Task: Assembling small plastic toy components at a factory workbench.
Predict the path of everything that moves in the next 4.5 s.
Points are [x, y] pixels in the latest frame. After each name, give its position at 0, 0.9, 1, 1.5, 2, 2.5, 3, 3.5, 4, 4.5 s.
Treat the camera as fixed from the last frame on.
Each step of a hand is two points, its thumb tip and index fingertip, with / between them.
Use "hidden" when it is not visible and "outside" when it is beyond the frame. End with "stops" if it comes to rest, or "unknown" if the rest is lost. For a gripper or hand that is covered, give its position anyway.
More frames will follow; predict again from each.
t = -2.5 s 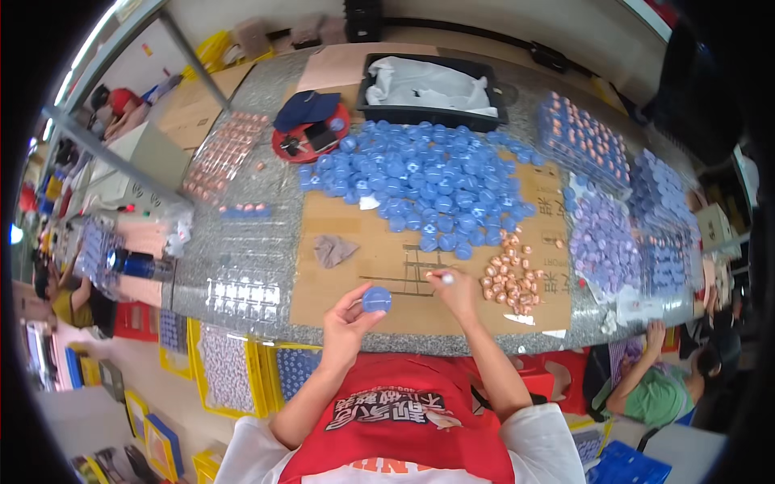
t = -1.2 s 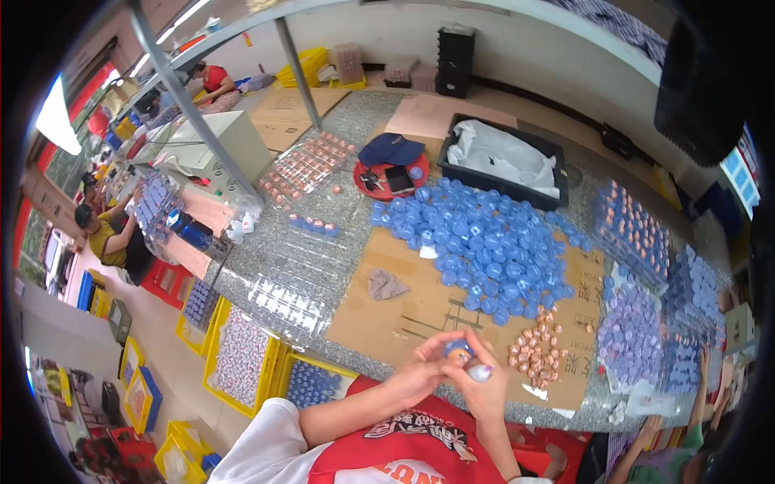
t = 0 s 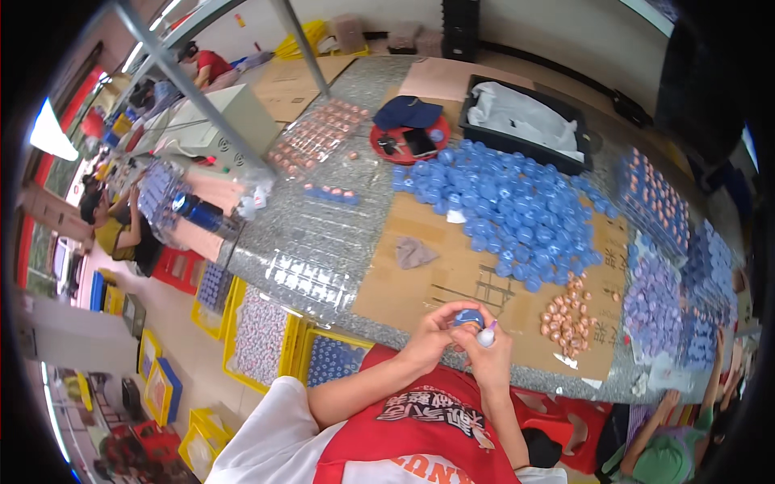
white glue bottle with purple nozzle: [486, 336] [482, 318] [494, 321] [497, 306] [545, 344] [533, 382] [535, 379] [537, 379] [527, 378] [532, 316]
blue round plastic cap: [469, 319] [395, 237] [389, 230] [366, 205] stops
small peach toy figure: [469, 325] [396, 234] [391, 227] [367, 199] stops
blue round plastic cap: hidden [398, 189] [398, 189] [405, 214] [479, 309] [476, 337] [473, 342] [469, 335] [457, 323] [469, 325]
left hand: [469, 329]/[474, 304] [361, 199]/[348, 198] [375, 193]/[363, 186] [399, 217]/[402, 208] [463, 303]/[481, 285] [472, 355]/[478, 312] [468, 361]/[477, 319] [466, 354]/[468, 314] [453, 341]/[457, 306] [468, 338]/[466, 310]
right hand: [454, 332]/[470, 307] [460, 312]/[466, 306] [475, 309]/[479, 306] [478, 304]/[494, 284] [536, 343]/[548, 323] [514, 378]/[527, 364] [517, 376]/[528, 363] [520, 371]/[533, 362] [513, 370]/[523, 359] [534, 320]/[541, 315]

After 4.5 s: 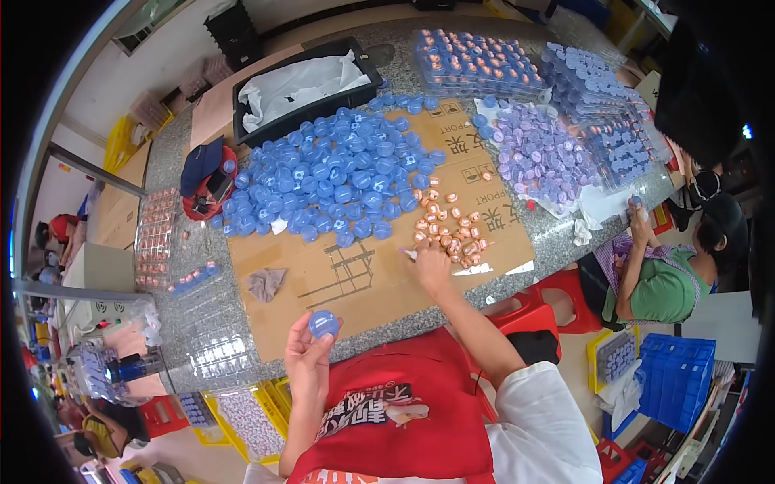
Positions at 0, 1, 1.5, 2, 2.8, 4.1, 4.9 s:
white glue bottle with purple nozzle: [413, 254] [379, 267] [348, 316] [335, 350] [387, 334] hidden [262, 346]
blue round plastic cap: [323, 324] [291, 314] [290, 326] [289, 342] [341, 340] [252, 395] [209, 376]
small peach toy figure: hidden hidden [269, 337] [266, 356] [321, 354] hidden [199, 388]
left hand: [329, 337]/[312, 313] [297, 318]/[287, 303] [311, 334]/[295, 304] [317, 339]/[300, 315] [342, 334]/[347, 304] [261, 340]/[244, 326] [258, 353]/[247, 335]
right hand: [417, 255]/[421, 246] [376, 269]/[383, 263] [321, 318]/[318, 305] [322, 339]/[313, 330] [350, 355]/[358, 299] [255, 389]/[238, 367] [248, 368]/[247, 348]

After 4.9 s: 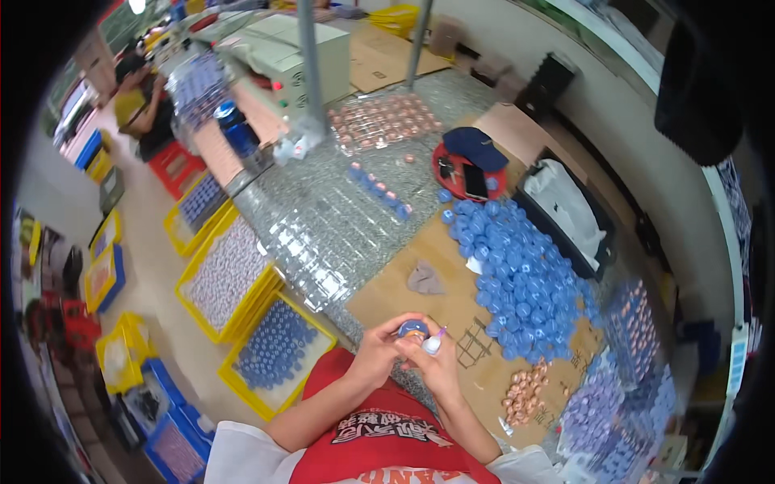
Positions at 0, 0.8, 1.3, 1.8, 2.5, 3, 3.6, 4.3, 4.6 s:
white glue bottle with purple nozzle: [432, 344] [460, 373] [465, 380] [465, 380] [497, 410] [542, 407] [536, 428] stops
blue round plastic cap: [413, 329] [359, 212] [345, 180] [357, 184] stops
small peach toy figure: [413, 336] [359, 209] [345, 176] [358, 182] stops
blue round plastic cap: hidden hidden hidden hidden [459, 288] [514, 365] [501, 376] [495, 381] [493, 376]
left hand: [415, 338]/[419, 315] [347, 167]/[337, 168] [345, 175]/[338, 175] [398, 321]/[403, 305] [465, 292]/[457, 284] [509, 369]/[517, 343] [488, 385]/[511, 360] [484, 392]/[502, 363] [483, 389]/[499, 358]
right hand: [402, 339]/[408, 322] [441, 360]/[456, 356] [452, 363]/[460, 360] [453, 366]/[461, 364] [491, 402]/[502, 397] [538, 405]/[547, 393] [526, 421]/[539, 412] stops

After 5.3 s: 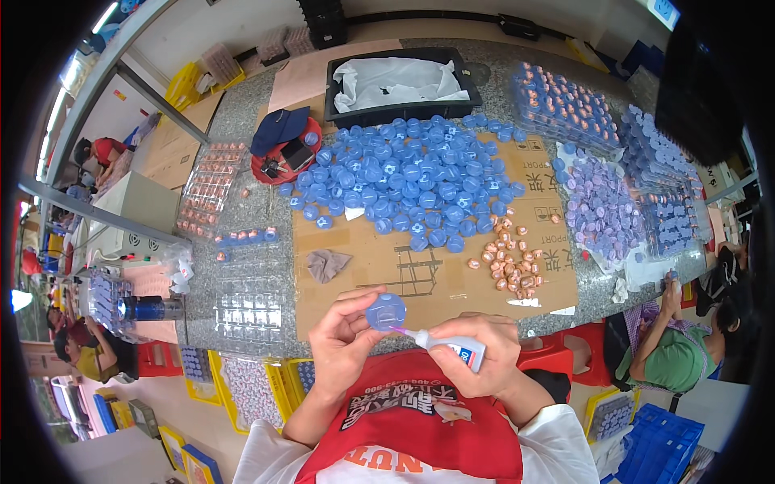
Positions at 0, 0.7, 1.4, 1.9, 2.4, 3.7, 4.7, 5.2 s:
white glue bottle with purple nozzle: [455, 350] [467, 267] [455, 289] [434, 340] [441, 328] [388, 287] [355, 319] [350, 310]
blue round plastic cap: [386, 312] [382, 304] [402, 311] [403, 311] [406, 302] hidden [339, 305] [332, 305]
small peach toy figure: [473, 264] hidden hidden [407, 309] [422, 310] hidden [334, 313] [332, 310]
left hand: [383, 329]/[373, 297] [388, 318]/[377, 289] [407, 326]/[399, 294] [407, 324]/[400, 293] [410, 317]/[409, 287] [388, 298]/[396, 276] [333, 317]/[340, 284] [339, 311]/[343, 289]
right hand: [434, 346]/[440, 331] [467, 271]/[476, 259] [451, 289]/[456, 282] [421, 323]/[418, 313] [433, 327]/[435, 313] [366, 308]/[386, 269] [316, 330]/[340, 286] [323, 319]/[329, 297]

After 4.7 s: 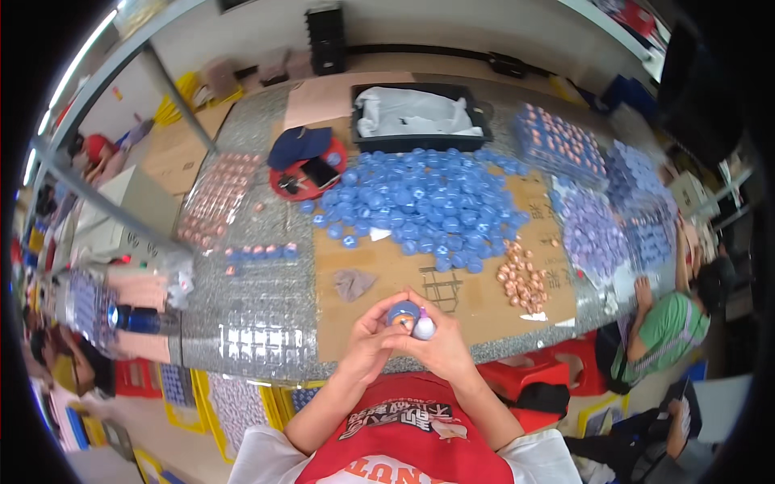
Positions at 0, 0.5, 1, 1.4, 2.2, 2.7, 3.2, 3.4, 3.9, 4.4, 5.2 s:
white glue bottle with purple nozzle: [424, 327] [399, 324] [406, 322] [433, 318] [549, 315] [560, 340] [554, 339] [555, 337] [550, 344] [497, 304] [476, 307]
blue round plastic cap: [403, 315] [382, 320] [289, 291] [243, 274] stops
small peach toy figure: [403, 322] [384, 324] [288, 290] [241, 270] stops
blue round plastic cap: [350, 242] [350, 242] [350, 242] [350, 242] [477, 303] [500, 330] [495, 339] [494, 336] [481, 324] [452, 322] [457, 324]
left hand: [401, 326]/[401, 296] [383, 327]/[383, 306] [248, 276]/[243, 280] [332, 253]/[322, 242] [476, 319]/[466, 274] [494, 347]/[490, 310] [490, 356]/[484, 316] [490, 353]/[482, 315] [478, 342]/[471, 308] [448, 336]/[437, 310] [457, 337]/[444, 313]
right hand: [387, 340]/[402, 297] [371, 334]/[372, 313] [386, 330]/[389, 317] [416, 327]/[419, 312] [539, 321]/[543, 297] [543, 345]/[547, 329] [538, 344]/[543, 329] [538, 339]/[544, 324] [532, 343]/[541, 331] [492, 309]/[494, 301] [473, 306]/[477, 302]

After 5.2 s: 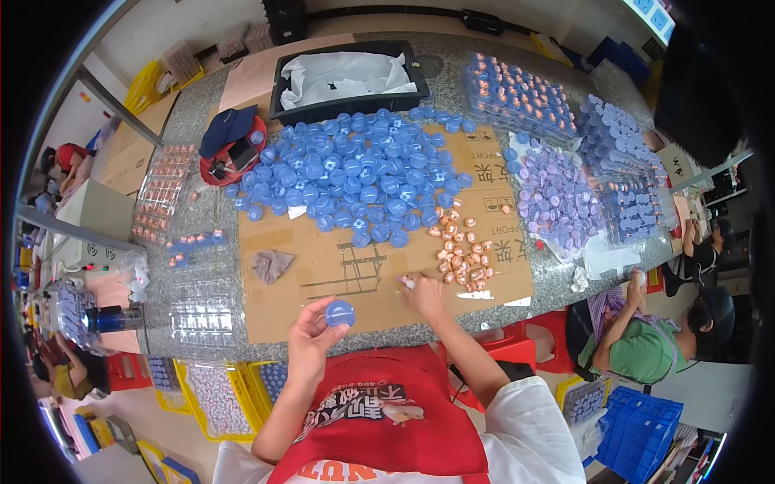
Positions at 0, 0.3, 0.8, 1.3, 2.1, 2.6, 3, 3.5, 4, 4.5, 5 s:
white glue bottle with purple nozzle: [408, 283] [402, 285] [333, 357] [399, 323] [382, 328] [353, 326] [303, 316] [309, 309] [346, 322] [383, 301] [421, 354]
blue round plastic cap: [339, 315] [325, 309] [302, 314] [346, 306] [356, 317] [310, 324] [267, 315] [190, 258] stops
small peach toy figure: hidden [369, 284] [297, 315] [334, 312] [354, 328] [304, 333] [260, 323] [187, 256] stops
blue round plastic cap: [254, 213] [254, 213] [254, 213] [254, 213] [254, 213] [254, 213] [254, 213] [254, 213] [258, 213] [314, 296] [342, 346]
left hand: [345, 328]/[334, 300] [334, 322]/[323, 294] [317, 323]/[310, 297] [330, 306]/[348, 286] [358, 326]/[352, 290] [328, 326]/[324, 298] [288, 316]/[285, 297] [201, 249]/[190, 255] [272, 210]/[257, 212] [318, 302]/[302, 278] [356, 360]/[334, 321]
right hand: [404, 282]/[410, 277] [377, 284]/[382, 277] [331, 330]/[317, 317] [362, 322]/[370, 293] [341, 341]/[357, 288] [315, 339]/[323, 297] [269, 323]/[282, 292] [287, 313]/[298, 301] [329, 325]/[335, 307] [369, 315]/[373, 285] [405, 354]/[406, 335]

